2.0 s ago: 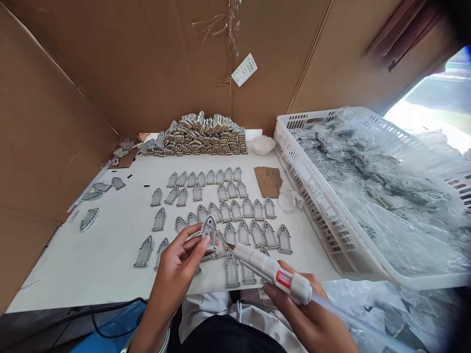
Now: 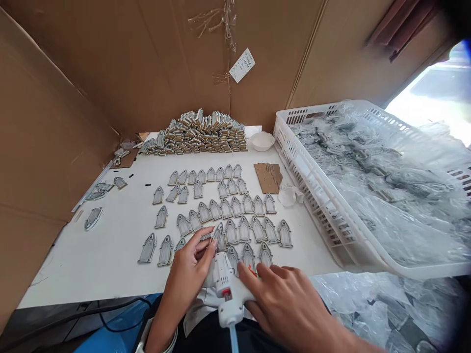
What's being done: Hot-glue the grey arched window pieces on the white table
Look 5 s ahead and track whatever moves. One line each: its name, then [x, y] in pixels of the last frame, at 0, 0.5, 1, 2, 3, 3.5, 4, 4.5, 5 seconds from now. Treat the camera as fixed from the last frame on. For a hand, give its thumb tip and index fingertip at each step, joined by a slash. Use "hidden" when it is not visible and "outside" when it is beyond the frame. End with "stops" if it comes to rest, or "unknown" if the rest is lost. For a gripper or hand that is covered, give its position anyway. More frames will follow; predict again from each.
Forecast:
white hot glue gun: [227, 287] [339, 196] [365, 203] [371, 207] hidden hidden [273, 244] [272, 259] [277, 254]
grey arched window piece: [219, 238] [209, 190] stops
grey arched window piece: [223, 190] [223, 190] [223, 190] [223, 190] [233, 211] [236, 224] [235, 226] [231, 228] [231, 231]
left hand: [219, 239]/[214, 231] [211, 188]/[205, 185] [199, 187]/[196, 187] [208, 187]/[205, 183] [237, 211]/[233, 204] [240, 226]/[236, 216] [236, 229]/[231, 216] [233, 230]/[230, 220] [233, 231]/[229, 222]
right hand: [253, 290]/[241, 269] [333, 211]/[333, 204] [347, 210]/[335, 215] [351, 214]/[342, 225] unknown

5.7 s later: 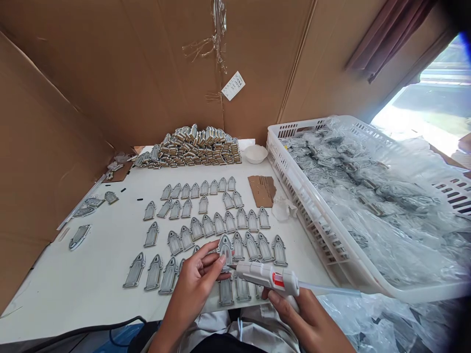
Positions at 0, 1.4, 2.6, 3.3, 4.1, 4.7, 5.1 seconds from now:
white hot glue gun: [268, 277] [399, 228] [420, 288] [268, 285] [264, 290] [263, 300] [257, 303]
grey arched window piece: [225, 253] [212, 199] [214, 204] stops
grey arched window piece: [228, 201] [228, 201] [229, 213] [215, 266] [212, 265] [206, 262] [203, 268]
left hand: [228, 254]/[224, 242] [216, 197]/[212, 196] [232, 216]/[224, 208] [214, 278]/[210, 256] [213, 279]/[206, 258] [208, 269]/[203, 255] [208, 270]/[201, 259]
right hand: [273, 291]/[266, 293] [380, 238]/[352, 222] [386, 292]/[357, 269] [264, 306]/[262, 292] [258, 305]/[266, 322] [263, 316]/[262, 317] [258, 322]/[257, 328]

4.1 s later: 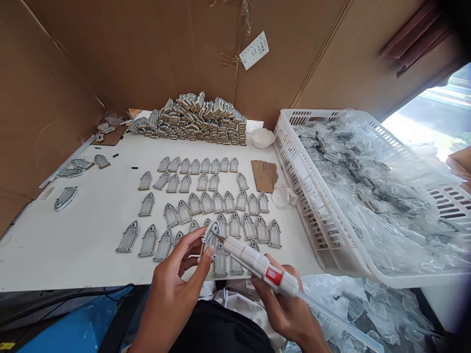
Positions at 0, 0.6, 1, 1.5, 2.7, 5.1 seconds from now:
white hot glue gun: [261, 266] [258, 274] [250, 276] [244, 274] [382, 216] [291, 263]
grey arched window piece: [212, 238] [204, 235] [201, 240] [203, 241] [224, 177] [234, 180]
grey arched window piece: [242, 181] [242, 181] [242, 181] [242, 181] [242, 181] [244, 222]
left hand: [212, 251]/[204, 232] [208, 242]/[200, 229] [208, 242]/[198, 233] [208, 247]/[197, 234] [228, 176]/[225, 173] [245, 238]/[237, 214]
right hand: [256, 278]/[258, 292] [257, 287]/[254, 288] [252, 292]/[246, 296] [246, 288]/[240, 289] [365, 225]/[347, 212] [290, 275]/[281, 279]

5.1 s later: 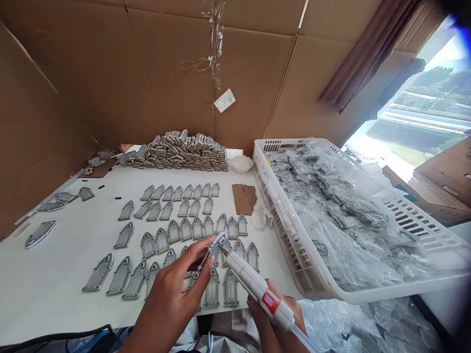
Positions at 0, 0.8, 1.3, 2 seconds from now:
white hot glue gun: [259, 289] [259, 293] [252, 295] [244, 304]
grey arched window piece: [216, 248] [210, 253] [212, 256] [211, 257]
left hand: [213, 265]/[211, 240] [211, 253]/[206, 244] [212, 257]/[208, 248] [211, 261]/[206, 250]
right hand: [253, 302]/[253, 310] [258, 313]/[254, 304] [252, 314]/[246, 300] [244, 317]/[252, 331]

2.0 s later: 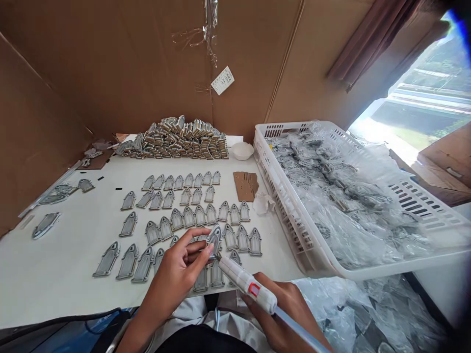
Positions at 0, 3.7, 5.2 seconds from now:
white hot glue gun: [247, 283] [223, 261] [224, 266]
grey arched window piece: [214, 242] [215, 192] [215, 192]
grey arched window piece: [148, 182] [174, 234] [176, 243]
left hand: [214, 245]/[209, 235] [177, 245]/[177, 234] [177, 245]/[179, 238]
right hand: [248, 295]/[255, 307] [216, 273]/[220, 290] [221, 275]/[216, 286]

